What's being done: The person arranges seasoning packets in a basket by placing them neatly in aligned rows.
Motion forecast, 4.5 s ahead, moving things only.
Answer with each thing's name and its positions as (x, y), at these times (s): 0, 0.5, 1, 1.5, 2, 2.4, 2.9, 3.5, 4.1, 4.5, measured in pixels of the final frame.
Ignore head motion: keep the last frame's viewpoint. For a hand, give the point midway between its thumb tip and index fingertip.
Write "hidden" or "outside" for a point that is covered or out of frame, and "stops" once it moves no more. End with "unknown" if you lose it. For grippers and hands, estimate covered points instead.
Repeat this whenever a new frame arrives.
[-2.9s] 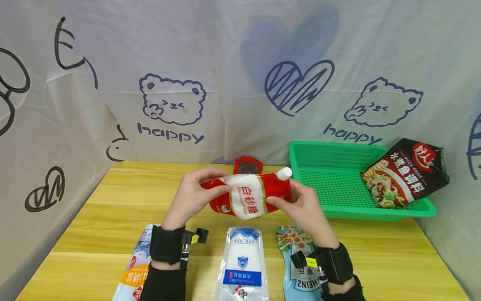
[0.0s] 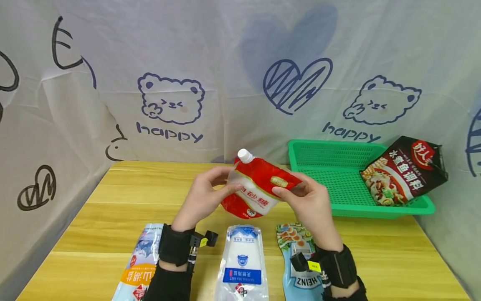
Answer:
red and white sugar pouch with spout: (256, 190) (254, 193) (252, 186) (254, 187) (251, 199) (254, 198) (299, 174) (362, 156) (377, 170) (381, 172)
left hand: (239, 178) (237, 180) (233, 173) (235, 172) (239, 176) (244, 176) (246, 165) (297, 197) (307, 204) (308, 204)
right hand: (274, 180) (272, 178) (259, 185) (260, 187) (262, 186) (268, 182) (322, 160) (380, 144) (388, 156) (394, 163)

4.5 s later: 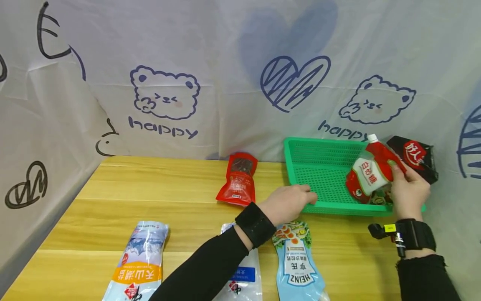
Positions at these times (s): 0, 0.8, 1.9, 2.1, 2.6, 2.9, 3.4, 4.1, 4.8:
left hand: (303, 202) (304, 202) (269, 172) (249, 168) (237, 176) (234, 175) (225, 168) (229, 171) (236, 177)
right hand: (387, 163) (370, 167) (315, 201) (315, 201) (315, 201) (316, 201) (314, 200) (292, 182) (252, 172)

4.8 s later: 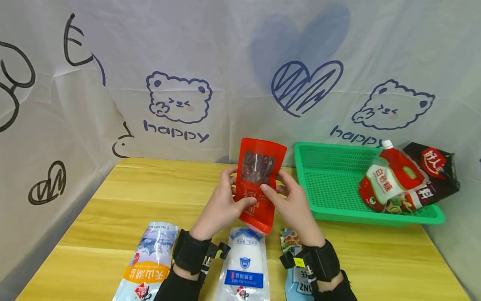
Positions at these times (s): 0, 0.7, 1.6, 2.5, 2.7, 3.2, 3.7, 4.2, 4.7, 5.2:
red dried chili packet: (258, 183) (262, 183) (264, 192) (269, 181) (266, 180) (259, 180) (257, 194) (261, 198) (260, 179) (253, 179)
left hand: (245, 180) (247, 183) (249, 190) (234, 173) (241, 177) (237, 178) (235, 186) (238, 185) (232, 172) (230, 170)
right hand: (262, 175) (267, 174) (283, 167) (298, 164) (297, 164) (294, 164) (279, 176) (273, 192) (277, 180) (270, 182)

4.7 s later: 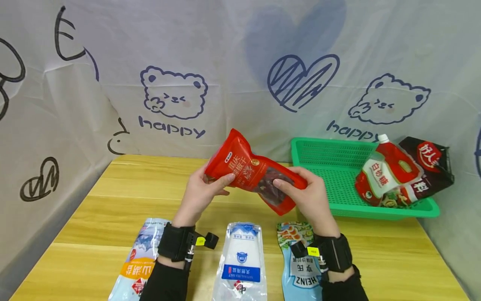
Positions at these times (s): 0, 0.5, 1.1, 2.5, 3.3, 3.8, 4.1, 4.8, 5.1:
red dried chili packet: (254, 173) (248, 173) (257, 188) (261, 179) (268, 187) (323, 156) (359, 145) (365, 172) (363, 174)
left hand: (229, 168) (226, 166) (240, 178) (246, 183) (252, 186) (257, 177) (278, 184) (299, 184) (299, 185)
right hand: (274, 176) (266, 177) (257, 182) (272, 171) (284, 171) (345, 141) (380, 129) (372, 151) (366, 155)

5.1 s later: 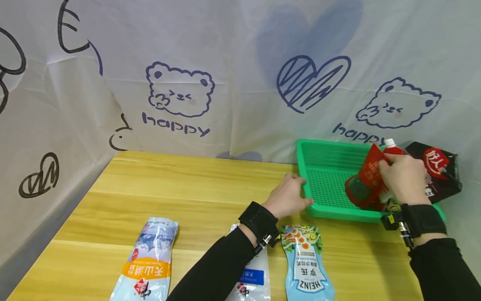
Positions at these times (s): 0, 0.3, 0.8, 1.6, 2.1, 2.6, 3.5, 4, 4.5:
light blue and orange lake salt packet: (148, 260) (148, 260) (148, 260) (148, 260) (148, 260) (148, 260) (148, 260) (156, 264) (162, 259)
left hand: (305, 187) (305, 187) (305, 187) (301, 188) (273, 190) (199, 185) (156, 227) (159, 229) (163, 216)
right hand: (373, 159) (373, 160) (388, 151) (322, 196) (307, 201) stops

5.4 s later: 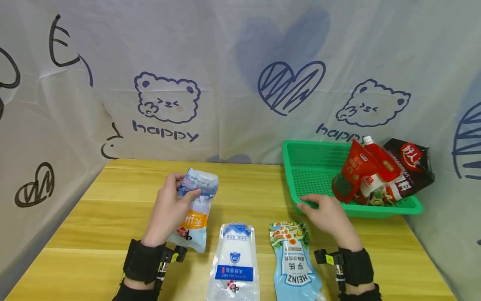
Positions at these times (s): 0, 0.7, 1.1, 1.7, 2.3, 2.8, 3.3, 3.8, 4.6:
light blue and orange lake salt packet: (193, 210) (223, 207) (235, 214) (243, 220) (247, 212) (247, 207) (247, 204) (249, 210) (252, 194)
left hand: (194, 181) (225, 183) (238, 190) (249, 199) (252, 199) (248, 211) (237, 212) (238, 215) (234, 188)
right hand: (293, 199) (292, 184) (260, 188) (254, 194) (259, 195) (267, 191) (271, 189) (258, 198) (274, 186)

